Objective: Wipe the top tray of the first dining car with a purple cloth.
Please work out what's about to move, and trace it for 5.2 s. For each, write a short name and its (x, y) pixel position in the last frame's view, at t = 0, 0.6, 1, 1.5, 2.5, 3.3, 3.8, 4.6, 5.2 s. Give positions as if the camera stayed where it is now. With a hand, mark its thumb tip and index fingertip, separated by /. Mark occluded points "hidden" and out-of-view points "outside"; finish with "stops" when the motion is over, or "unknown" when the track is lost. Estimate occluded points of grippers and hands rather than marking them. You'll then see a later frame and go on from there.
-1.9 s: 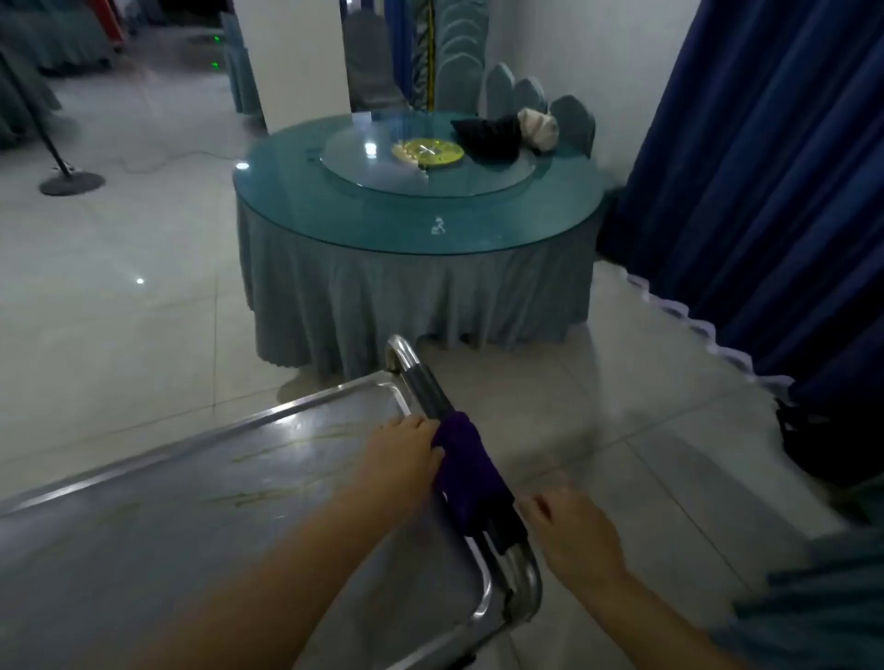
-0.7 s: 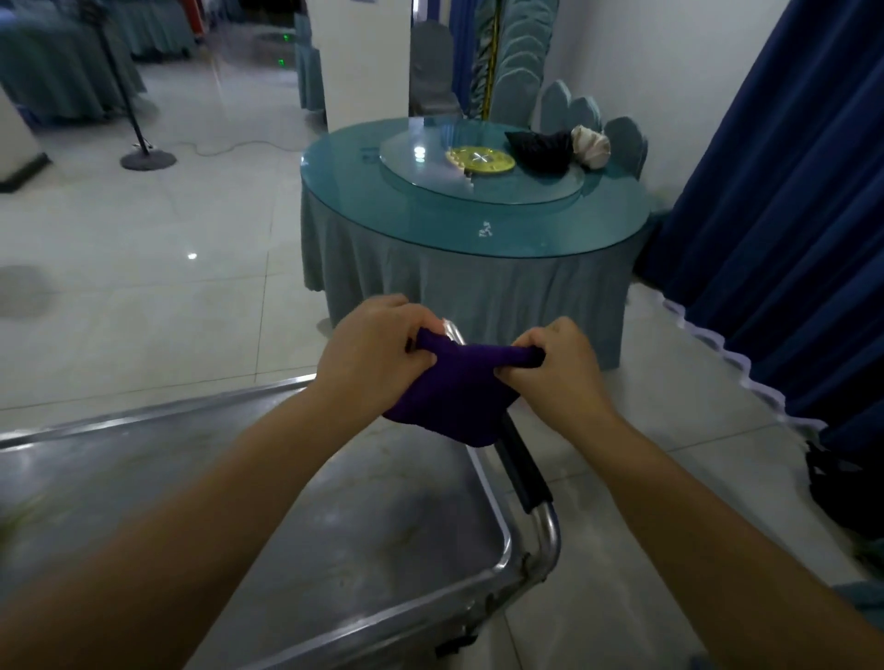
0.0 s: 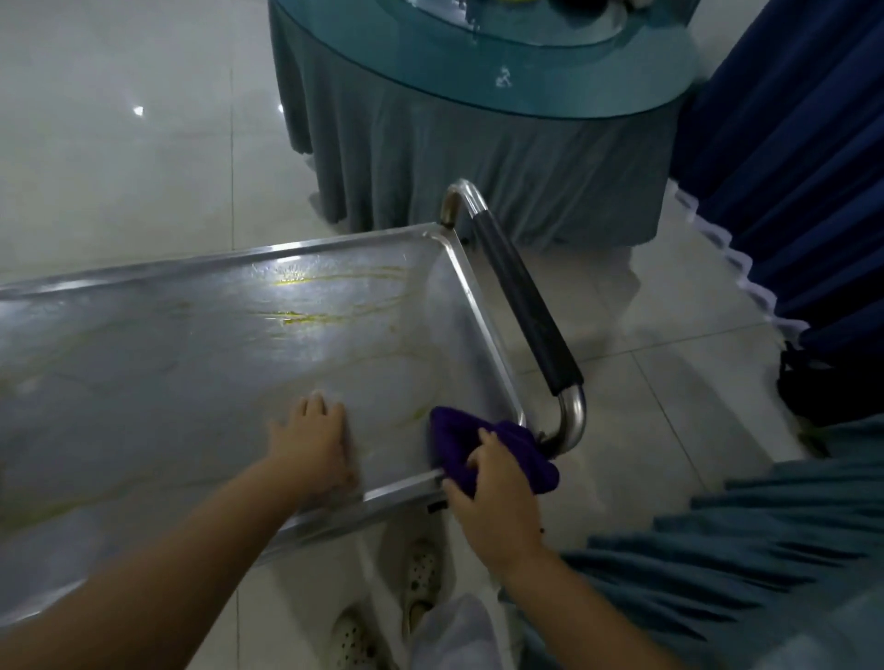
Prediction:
purple cloth: (492, 449) (478, 360) (474, 467) (467, 344) (465, 419) (423, 279) (455, 433) (404, 277) (435, 425)
left hand: (357, 472)/(338, 409) (344, 487)/(336, 398) (347, 486)/(338, 397) (350, 481)/(336, 392) (342, 475)/(333, 389) stops
right hand: (440, 476)/(459, 457) (439, 364)/(463, 326) (426, 480)/(464, 431) (430, 344)/(456, 309) (427, 448)/(436, 390) (383, 280)/(386, 249) (414, 461)/(410, 412) (361, 283)/(364, 248) (386, 455)/(384, 398)

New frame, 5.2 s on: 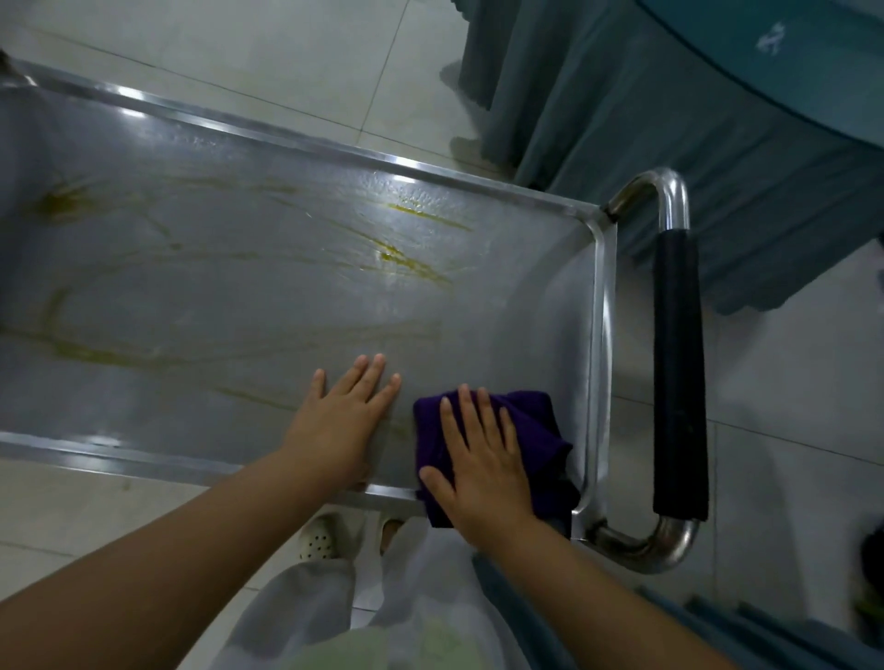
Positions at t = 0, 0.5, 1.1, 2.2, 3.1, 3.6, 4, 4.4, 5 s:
purple cloth: (493, 459) (520, 240) (478, 430) (463, 305) (436, 268) (429, 269) (393, 433) (410, 288) (396, 279)
left hand: (372, 456)/(399, 361) (370, 460)/(396, 361) (369, 458)/(377, 357) (275, 445)/(277, 335) (273, 441)/(274, 334) (273, 436)/(275, 331) stops
right hand: (427, 463)/(452, 397) (467, 227)/(496, 189) (410, 435)/(434, 373) (402, 296)/(432, 248) (375, 257)/(408, 211) (366, 261)/(395, 210) (323, 447)/(352, 374) (346, 282)/(376, 231) (327, 279)/(354, 227)

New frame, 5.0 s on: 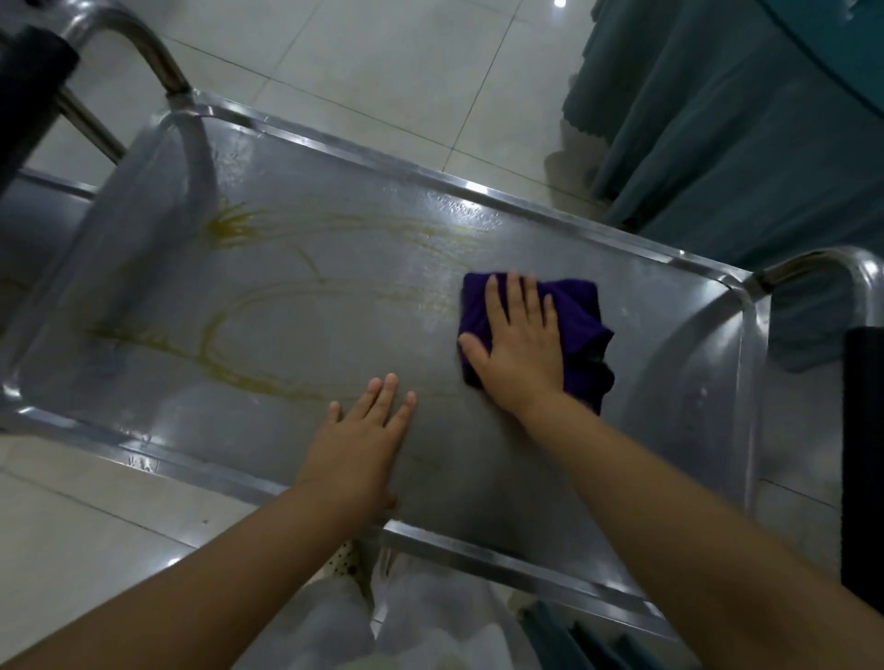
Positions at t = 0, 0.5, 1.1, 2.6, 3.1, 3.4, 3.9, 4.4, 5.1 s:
purple cloth: (535, 338) (487, 476) (515, 248) (479, 243) (388, 463) (391, 389) (439, 221) (332, 448) (387, 192)
left hand: (401, 485)/(412, 379) (346, 449)/(358, 343) (299, 438)/(316, 333) (301, 431)/(315, 334) (296, 435)/(314, 337) (244, 407)/(269, 307) (189, 409)/(203, 306) (186, 408)/(200, 303) (187, 400)/(202, 298)
right hand: (466, 332)/(494, 279) (413, 488)/(438, 409) (455, 229)/(496, 188) (418, 230)/(457, 187) (316, 468)/(360, 400) (320, 389)/(361, 326) (377, 208)/(417, 164) (257, 460)/(297, 385) (326, 182)/(362, 134)

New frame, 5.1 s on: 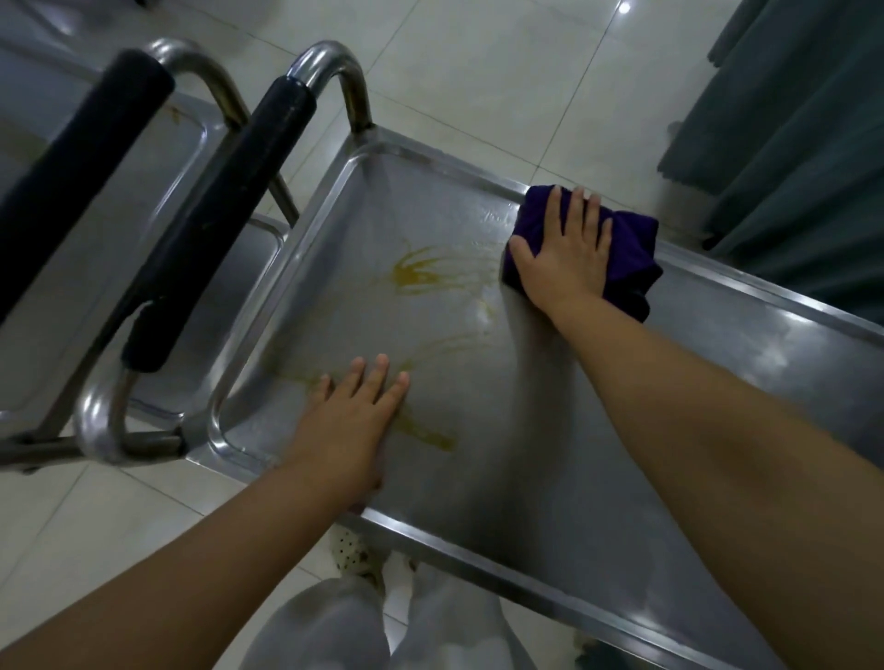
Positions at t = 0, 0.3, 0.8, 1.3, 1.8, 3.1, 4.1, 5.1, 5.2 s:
purple cloth: (581, 253) (551, 351) (481, 515) (551, 262) (496, 404) (504, 235) (444, 283) (382, 337) (407, 271)
left hand: (385, 460)/(407, 357) (384, 471)/(406, 362) (380, 476)/(398, 368) (384, 466)/(404, 363) (388, 468)/(404, 363) (245, 285)/(268, 238) (235, 264)/(266, 259) (227, 259)/(259, 259) (228, 257)/(263, 259)
right hand: (518, 238)/(560, 190) (480, 339)/(520, 283) (412, 497)/(458, 433) (486, 245)/(528, 200) (423, 389)/(469, 327) (439, 244)/(469, 191) (374, 295)/(405, 239) (312, 362)/(325, 293) (340, 287)/(358, 226)

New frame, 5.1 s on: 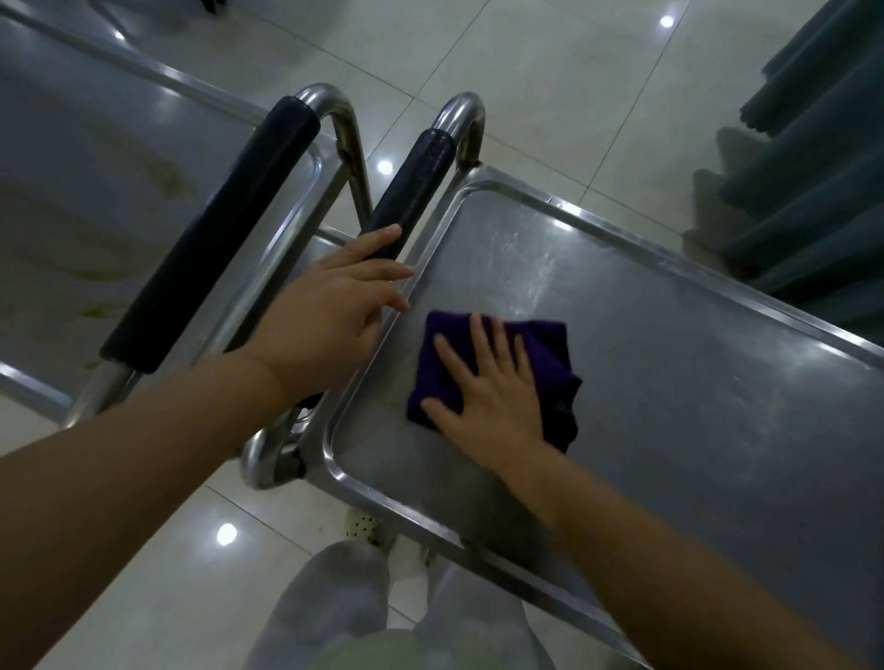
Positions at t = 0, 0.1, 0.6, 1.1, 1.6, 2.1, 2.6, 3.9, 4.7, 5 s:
purple cloth: (495, 378) (518, 314) (493, 317) (467, 334) (504, 247) (384, 468) (574, 586) (623, 616) (688, 537) (675, 505)
left hand: (385, 309)/(408, 308) (387, 307)/(410, 307) (387, 305)/(410, 306) (394, 305)/(413, 305) (387, 303)/(408, 308) (390, 314)/(402, 302) (381, 329)/(384, 309) (377, 327)/(382, 316) (384, 340)/(389, 326) (380, 329)/(385, 324)
right hand: (426, 398)/(441, 332) (453, 326)/(471, 267) (425, 333)/(443, 270) (404, 363)/(406, 301) (440, 256)/(462, 204) (315, 509)/(319, 432) (540, 617)/(494, 548) (559, 576)/(614, 530) (626, 493)/(679, 459) (603, 461)/(661, 426)

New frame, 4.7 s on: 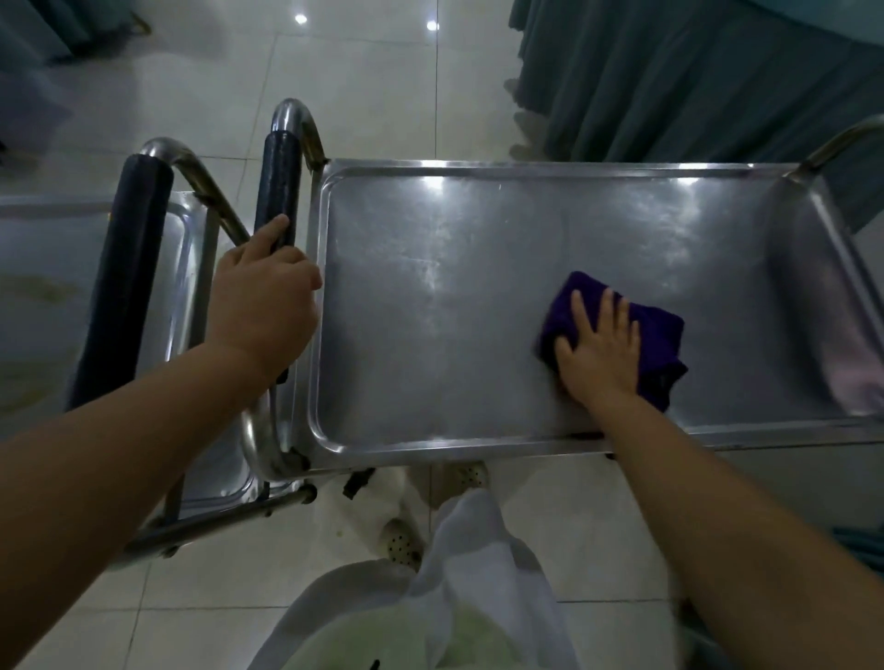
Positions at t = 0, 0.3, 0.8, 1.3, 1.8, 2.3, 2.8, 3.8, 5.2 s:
purple cloth: (612, 340) (591, 322) (423, 311) (595, 274) (398, 245) (596, 224) (371, 200) (392, 169) (753, 202)
left hand: (311, 294)/(311, 286) (305, 290)/(307, 287) (309, 297)/(311, 289) (320, 257)/(318, 243) (329, 240)/(320, 250) (333, 229)/(318, 251) (324, 237)/(309, 245) (316, 198)/(309, 188) (658, 292)/(624, 225)
right hand: (558, 336)/(579, 293) (531, 323)/(555, 276) (369, 336)/(370, 276) (533, 261)/(571, 226) (352, 273)/(349, 216) (541, 213)/(579, 182) (330, 230)/(321, 182) (350, 165)/(347, 144) (700, 199)/(727, 164)

